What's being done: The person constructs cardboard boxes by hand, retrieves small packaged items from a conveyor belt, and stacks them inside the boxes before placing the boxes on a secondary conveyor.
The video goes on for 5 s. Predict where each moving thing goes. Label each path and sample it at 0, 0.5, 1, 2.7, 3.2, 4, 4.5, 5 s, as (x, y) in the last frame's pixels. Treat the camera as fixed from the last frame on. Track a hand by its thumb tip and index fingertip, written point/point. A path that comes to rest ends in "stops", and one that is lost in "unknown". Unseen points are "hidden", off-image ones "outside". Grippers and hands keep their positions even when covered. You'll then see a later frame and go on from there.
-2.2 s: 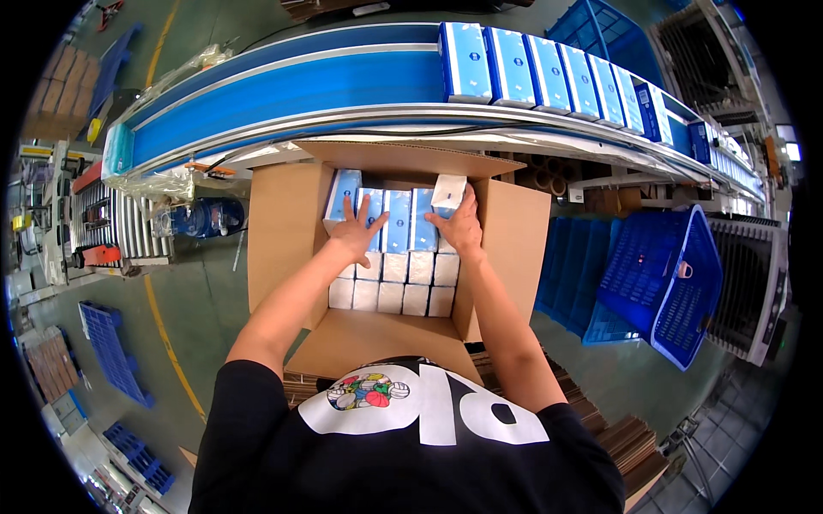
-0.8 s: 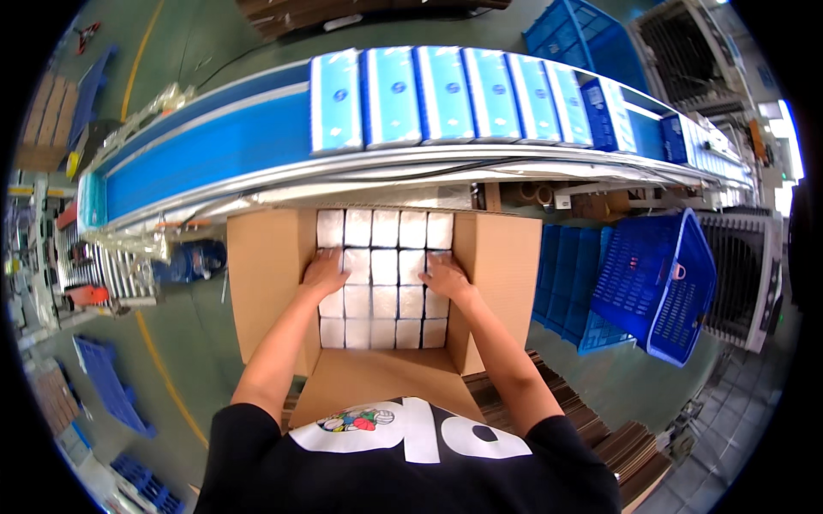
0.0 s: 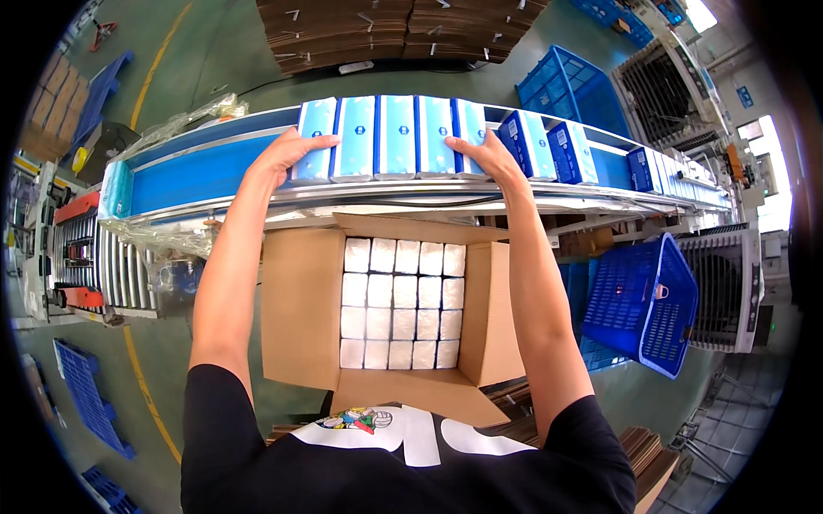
row of five blue tissue packs: (396, 135) (426, 199) (430, 321) (414, 371) stops
row of five blue tissue packs: hidden hidden hidden (489, 138) (399, 116) (425, 307) (408, 330) (402, 334)
left hand: (340, 141)/(335, 137) (328, 268)/(273, 207) (371, 351)/(329, 294) (382, 114)/(367, 110) (356, 131)/(317, 109) (341, 350)/(274, 290) (372, 320)/(359, 300) (389, 328)/(382, 310)
right hand: (450, 142)/(476, 132) (487, 272)/(541, 216) (496, 359)/(543, 302) unknown

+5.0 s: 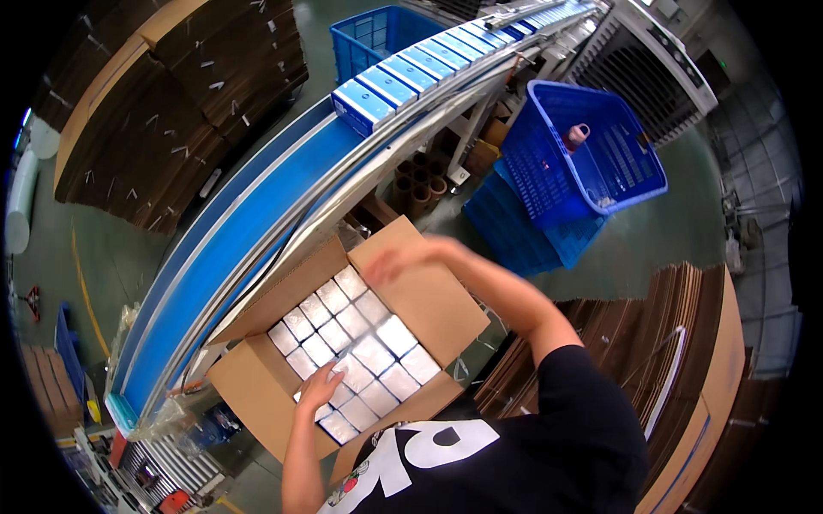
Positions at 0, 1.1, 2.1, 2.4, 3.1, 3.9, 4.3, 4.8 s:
row of five blue tissue packs: (406, 75) (263, 194) (291, 354) (318, 343) (332, 340) stops
row of five blue tissue packs: hidden hidden hidden hidden (415, 73) (293, 169) (239, 207) (285, 337)
left hand: (342, 373)/(333, 362) (224, 230)/(228, 234) (285, 402)/(241, 388) (291, 359)/(262, 349) (300, 355)/(289, 360) (251, 205)/(249, 210) (204, 279)/(163, 270) (274, 405)/(221, 398)
right hand: (379, 270)/(368, 272) (314, 168)/(332, 138) (369, 344)/(387, 305) (369, 322)/(381, 285) (438, 92)/(436, 93) (347, 146)/(362, 121) (314, 194)/(326, 140) (362, 333)/(372, 289)

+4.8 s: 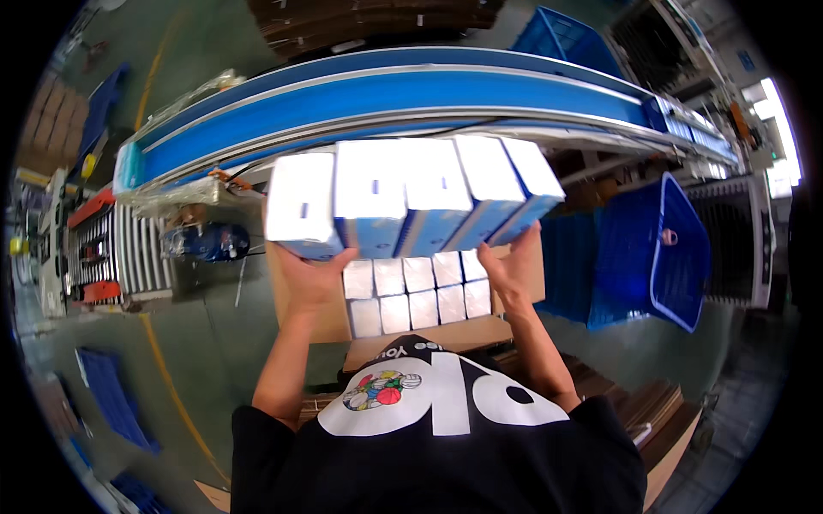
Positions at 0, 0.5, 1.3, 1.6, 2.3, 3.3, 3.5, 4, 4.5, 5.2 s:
brown cardboard box: (411, 280) (411, 280) (411, 280) (414, 251) (403, 246) (425, 273) (452, 276) (421, 278) (357, 308) (150, 342)
row of five blue tissue packs: (424, 195) (407, 201) (409, 191) (409, 191) hidden hidden hidden hidden hidden hidden
left hand: (354, 250)/(293, 210) (356, 227)/(322, 200) (356, 253)/(348, 223) (381, 363)/(380, 341) (372, 266)/(362, 235) (357, 260)/(353, 253) (436, 258)/(437, 237) (344, 272)/(335, 274) (302, 329)/(310, 326) (150, 402)/(157, 399)
right hand: (480, 240)/(518, 212) (466, 214)/(484, 188) (460, 200)/(482, 178) (454, 164)/(457, 139) (532, 249)/(528, 257) (473, 236)/(497, 214) (505, 275)/(519, 265) (495, 297)/(499, 275) (428, 241)/(429, 240) (156, 272)/(167, 279)

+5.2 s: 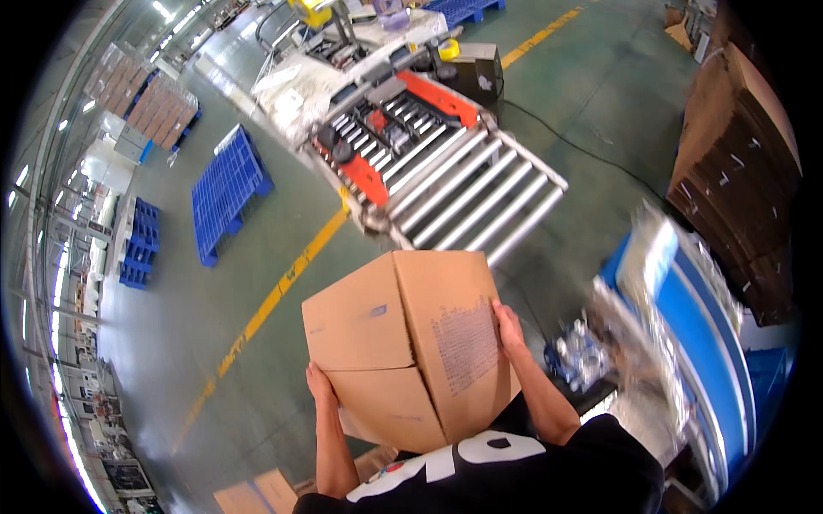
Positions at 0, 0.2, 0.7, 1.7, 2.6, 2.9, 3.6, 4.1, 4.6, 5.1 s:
brown cardboard box: (409, 347) (408, 281) (472, 161) (414, 101) (390, 110) (390, 110) hidden hidden hidden hidden
left hand: (309, 357)/(318, 355) (312, 290)/(321, 294) (428, 139)/(424, 142) (422, 175)/(416, 161) (400, 243)/(402, 226) (393, 299)/(403, 290) (479, 388)/(488, 379) (521, 432)/(528, 421) outside unknown
right hand: (498, 304)/(490, 312) (503, 255)/(493, 267) (550, 231)/(536, 230) (468, 145)/(477, 111) (498, 322)/(503, 326) (460, 428)/(467, 432) unknown

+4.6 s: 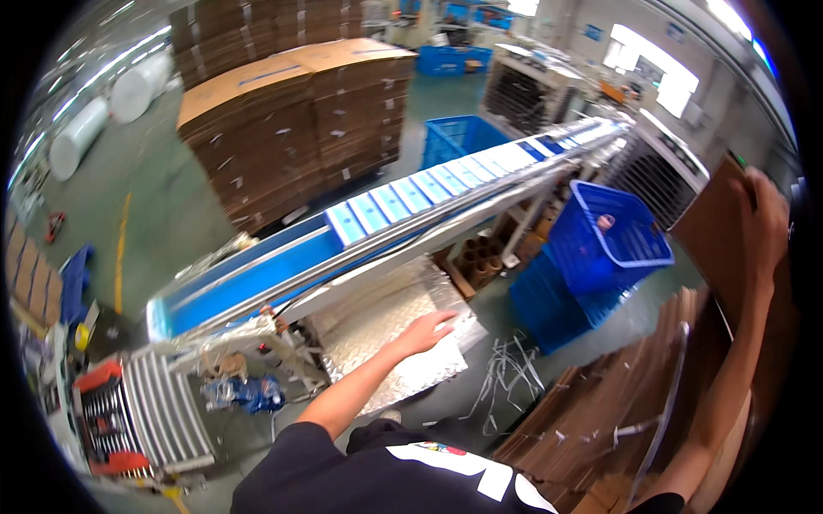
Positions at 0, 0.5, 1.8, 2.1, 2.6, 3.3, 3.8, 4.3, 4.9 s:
brown cardboard box: (727, 257) (529, 203) (494, 277) (489, 286) (475, 281) (385, 389) (433, 349) (423, 358) (423, 342)
row of five blue tissue packs: (390, 203) (390, 203) (390, 203) (390, 203) (390, 203) (390, 203) (390, 203) (390, 203) (266, 262)
left hand: (450, 329)/(454, 314) (419, 326)/(380, 286) (328, 299)/(310, 268) (451, 268)/(434, 242) (443, 217)/(435, 208) (307, 426)/(318, 422) (347, 358)/(338, 348) (335, 417)/(323, 431) (219, 284)/(214, 299)
right hand: (746, 185)/(753, 173) (646, 39)/(636, 25) (556, 234)/(562, 231) (497, 301)/(495, 303) (505, 292)/(493, 261) (452, 332)/(457, 325) (456, 429)/(458, 421) (518, 297)/(513, 277) (486, 272)/(482, 261)

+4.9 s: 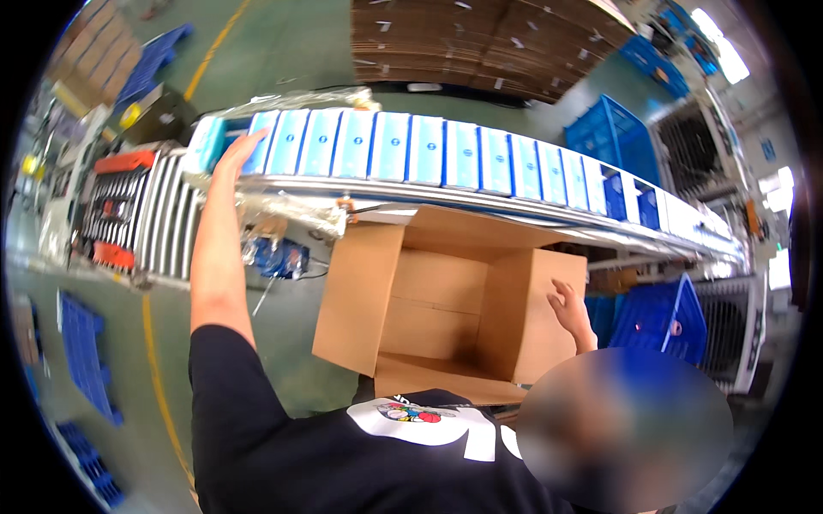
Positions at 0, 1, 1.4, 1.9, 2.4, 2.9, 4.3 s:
brown cardboard box: (444, 308) (444, 308) (444, 308) (444, 308) (443, 316) (441, 325) (441, 325)
row of five blue tissue packs: (320, 143) (425, 145) (435, 371) (434, 357) stops
row of five blue tissue packs: (495, 161) (495, 161) (495, 161) (495, 161) (495, 161) (458, 155) (430, 331)
left hand: (266, 129)/(257, 139) (336, 152)/(313, 103) (408, 354)/(396, 353) (404, 331)/(399, 316) (364, 335)/(358, 303) (395, 152)/(378, 128) (419, 328)/(400, 313)
right hand: (551, 296)/(555, 281) (505, 182)/(545, 130) (473, 354)/(477, 353) (523, 325)/(531, 307) (510, 338)/(522, 328) (496, 159)/(532, 142) (453, 330)/(461, 326)

